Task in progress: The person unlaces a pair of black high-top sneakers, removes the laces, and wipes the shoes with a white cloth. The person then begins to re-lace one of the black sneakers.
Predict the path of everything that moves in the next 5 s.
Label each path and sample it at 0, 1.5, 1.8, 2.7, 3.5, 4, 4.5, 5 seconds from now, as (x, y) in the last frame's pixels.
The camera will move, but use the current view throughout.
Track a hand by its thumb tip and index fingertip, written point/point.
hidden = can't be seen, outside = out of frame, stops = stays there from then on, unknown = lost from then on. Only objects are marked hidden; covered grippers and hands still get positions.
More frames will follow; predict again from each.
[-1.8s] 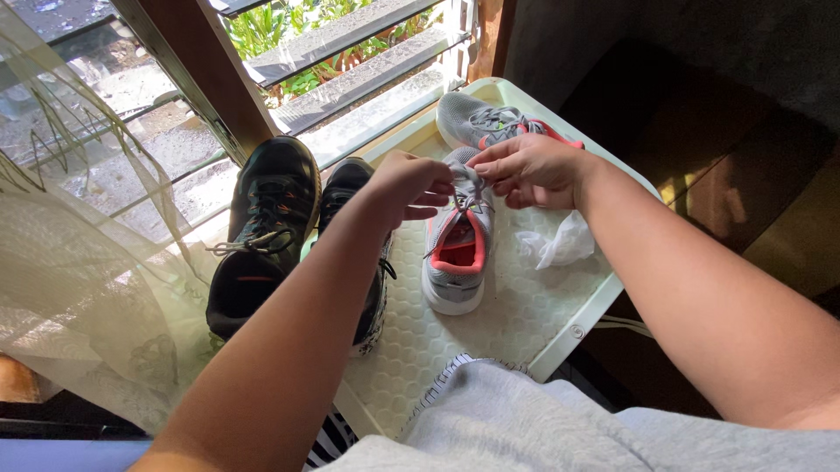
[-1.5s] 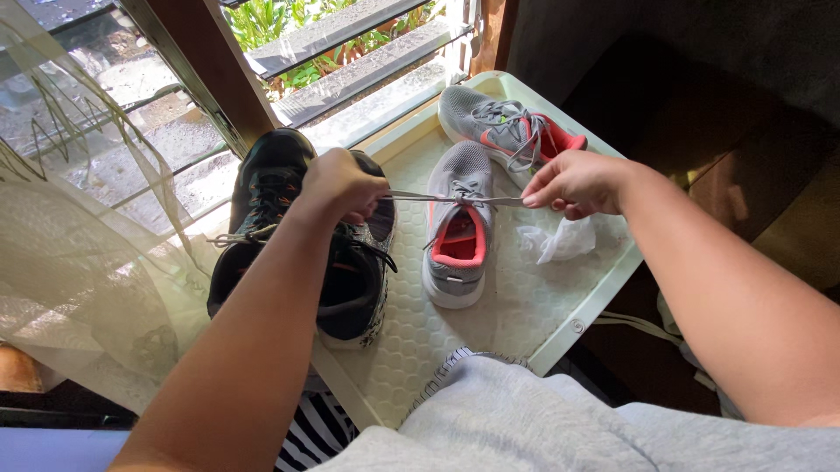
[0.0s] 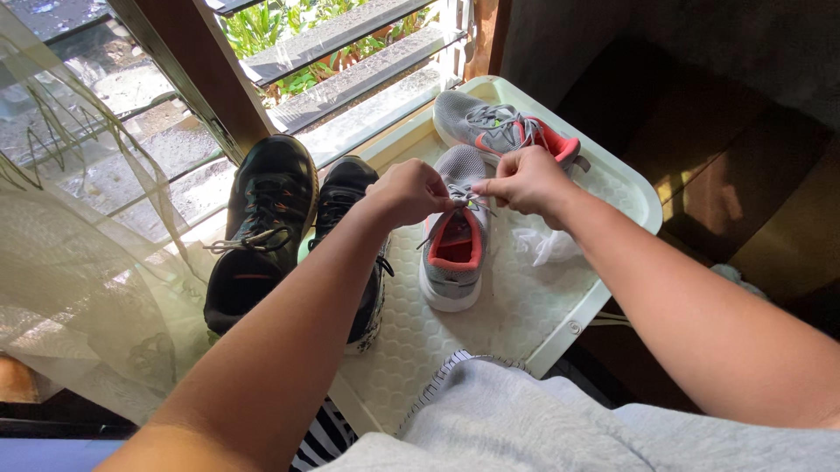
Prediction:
gray sneaker with coral lining: (454, 233) (430, 164) (428, 184) (407, 88) (411, 108) (406, 174) (401, 141) (394, 114)
gray sneaker with coral lining: (503, 131) (497, 144) (482, 165) (488, 81) (491, 86) (483, 165) (462, 114) (425, 73)
left hand: (454, 209)/(440, 203) (417, 199)/(409, 200) (427, 210)/(399, 186) (399, 165)/(400, 146) (396, 177)/(401, 154) (397, 232)/(406, 212) (396, 183)/(403, 171) (413, 156)/(408, 161)
right hand: (470, 186)/(499, 194) (521, 176)/(529, 159) (494, 172)/(513, 181) (520, 153)/(512, 152) (516, 150)/(510, 153) (517, 194)/(507, 197) (508, 139)/(501, 144) (479, 112)/(486, 112)

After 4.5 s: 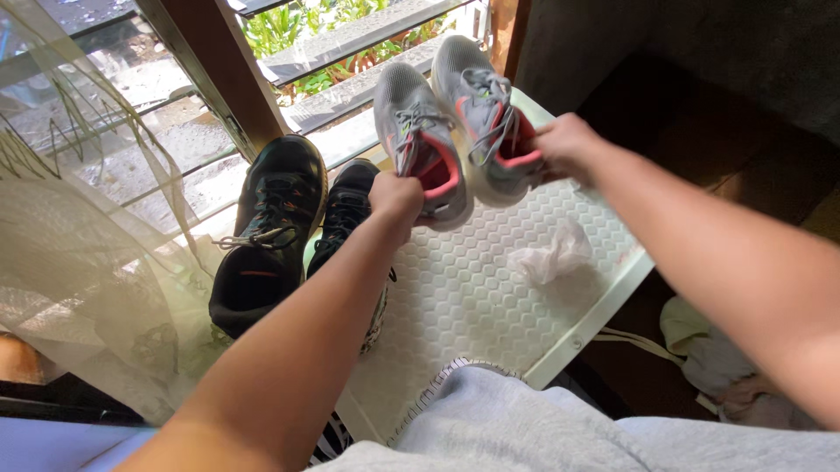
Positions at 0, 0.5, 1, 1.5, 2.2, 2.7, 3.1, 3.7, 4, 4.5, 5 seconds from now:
gray sneaker with coral lining: (420, 144) (410, 109) (410, 90) (406, 99) (401, 152) stops
gray sneaker with coral lining: (486, 121) (441, 65) (434, 39) (422, 148) stops
black sneaker with gray lace: (268, 233) (268, 233) (268, 233) (268, 233) (268, 233) (268, 233) (270, 238) (362, 275) (332, 307) stops
black sneaker with black lace: (346, 229) (346, 229) (346, 229) (346, 229) (346, 229) (346, 229) (359, 260) (435, 253) (434, 250) (427, 257) (429, 263)
white wipe cloth: (555, 150) (555, 150) (555, 150) (555, 150) (592, 119) (399, 185) (348, 251) (445, 236) (525, 200) (553, 229) (553, 229)
black shoelace: (341, 226) (341, 226) (341, 226) (341, 226) (341, 226) (341, 226) (341, 226) (341, 226) (341, 226) (432, 229) (435, 237)
left hand: (410, 186)/(418, 174) (428, 160)/(422, 165) (443, 146)/(421, 148) (430, 156)/(404, 144) (514, 188)/(515, 189) (401, 183)/(387, 182) (313, 238)/(283, 186) (389, 243)/(341, 212) (393, 234)/(411, 209) (429, 246)/(420, 236) (428, 245)/(427, 240)
right hand: (524, 146)/(517, 152) (496, 119)/(502, 119) (493, 115)/(505, 120) (564, 94)/(559, 91) (616, 83)/(607, 83) (410, 168)/(396, 147) (353, 277)/(361, 236) (447, 264)/(455, 242) (519, 204)/(536, 185) (435, 233)/(438, 235) (436, 243)/(442, 249)

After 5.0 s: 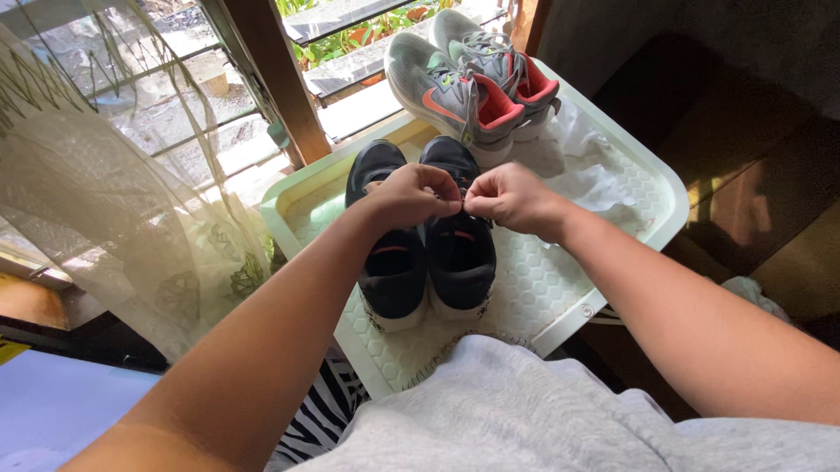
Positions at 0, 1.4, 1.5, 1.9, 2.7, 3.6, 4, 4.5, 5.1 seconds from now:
left hand: (458, 210)/(456, 206) (455, 185)/(460, 204) (432, 154)/(440, 169) (442, 270)/(419, 186) (446, 212)/(450, 196) (438, 216)/(430, 208) (414, 192)/(398, 182) (418, 223)/(409, 208) (425, 226)/(438, 204)
right hand: (465, 208)/(471, 216) (477, 203)/(484, 216) (486, 203)/(482, 211) (516, 154)/(520, 159) (466, 184)/(469, 196) (487, 208)/(475, 203) (527, 171)/(520, 144) (479, 219)/(496, 208) (490, 188)/(476, 172)

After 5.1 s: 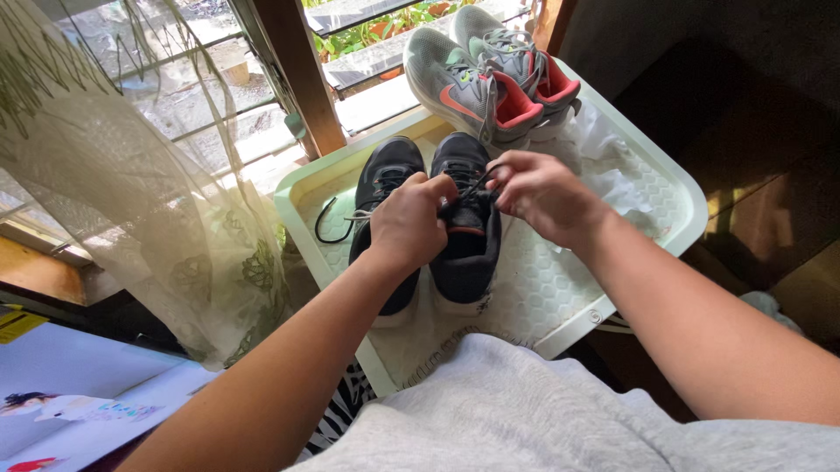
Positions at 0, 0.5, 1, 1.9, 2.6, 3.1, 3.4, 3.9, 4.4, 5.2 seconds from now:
black sneaker with black lace: (463, 223) (468, 233) (475, 231) (470, 226) (461, 228) (474, 237) (474, 235) (481, 232) (483, 236) (481, 226)
black shoelace: (469, 193) (490, 207) (474, 205) (477, 186) (475, 205) (490, 211) (486, 214) (478, 205) (477, 213) (486, 202)
left hand: (437, 222)/(451, 201) (453, 227)/(449, 217) (345, 150)/(301, 106) (464, 179)/(456, 186) (378, 170)/(365, 162) (481, 198)/(464, 197) (475, 207)/(454, 205) (463, 209)/(454, 211) (460, 214)/(458, 213) (471, 182)/(469, 181)
right hand: (504, 187)/(491, 170) (666, 78)/(641, 95) (521, 183)/(521, 173) (493, 169)/(495, 182) (556, 170)/(566, 163) (519, 124)/(538, 121) (497, 227)/(503, 222) (549, 200)/(540, 210) (490, 213)/(496, 218) (498, 197)/(498, 208)

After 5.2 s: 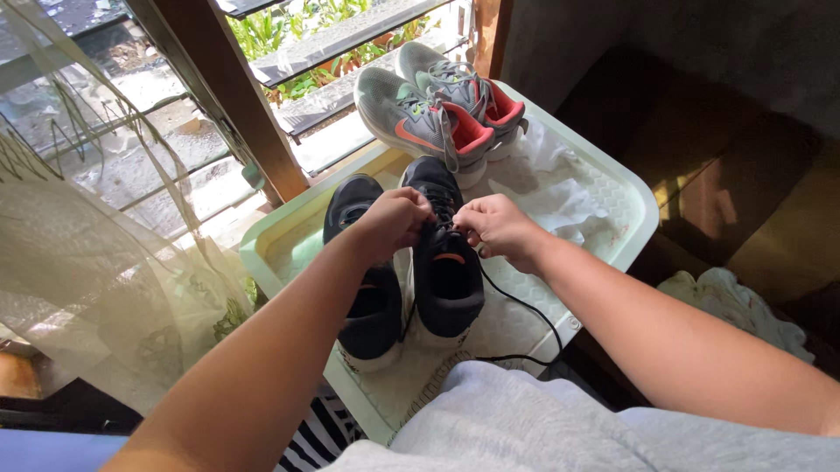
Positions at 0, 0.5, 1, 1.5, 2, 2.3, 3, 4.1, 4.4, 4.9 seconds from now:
black shoelace: (445, 224) (462, 229) (459, 221) (446, 227) (441, 225) (444, 227) (443, 209) (429, 230) (437, 232) (434, 221)
left hand: (429, 207)/(427, 206) (451, 232)/(444, 232) (440, 211)/(436, 219) (414, 202)/(415, 202) (380, 152)/(387, 179) (370, 184)/(373, 160) (354, 148)/(361, 152) (415, 225)/(409, 220) stops
right hand: (455, 219)/(457, 229) (464, 203)/(463, 197) (471, 210)/(470, 201) (481, 182)/(487, 193) (515, 154)/(511, 179) (530, 189)/(535, 170) (525, 165)/(523, 167) (445, 240)/(449, 239) (445, 227)/(443, 230) (443, 225)/(459, 228)

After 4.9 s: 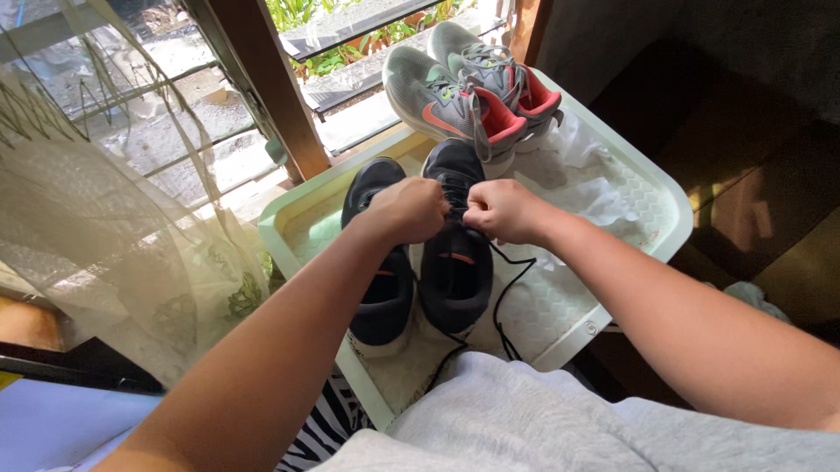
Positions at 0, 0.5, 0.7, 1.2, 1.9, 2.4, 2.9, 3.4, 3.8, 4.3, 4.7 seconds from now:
black sneaker with black lace: (454, 241) (454, 232) (452, 237) (455, 225) (452, 221) (454, 223) (464, 224) stops
black shoelace: (457, 214) (457, 202) (444, 205) (455, 197) (450, 197) (453, 194) (459, 196) (477, 196) (456, 198) (453, 205) (458, 199)
left hand: (440, 212)/(432, 213) (452, 201)/(447, 211) (447, 206)/(442, 213) (431, 203)/(425, 198) (411, 192)/(415, 190) (423, 166)/(419, 178) (443, 188)/(431, 181) (466, 212)/(466, 204) (422, 176)/(424, 159) (387, 179)/(390, 178) (439, 199)/(432, 204)
right hand: (466, 218)/(481, 222) (462, 198)/(456, 193) (456, 215)/(453, 202) (478, 194)/(485, 189) (472, 197)/(486, 208) (477, 172)/(475, 189) (479, 177)/(490, 183) (489, 164)/(493, 181) (488, 176)/(494, 167) (498, 185)/(508, 190) (483, 197)/(486, 204)

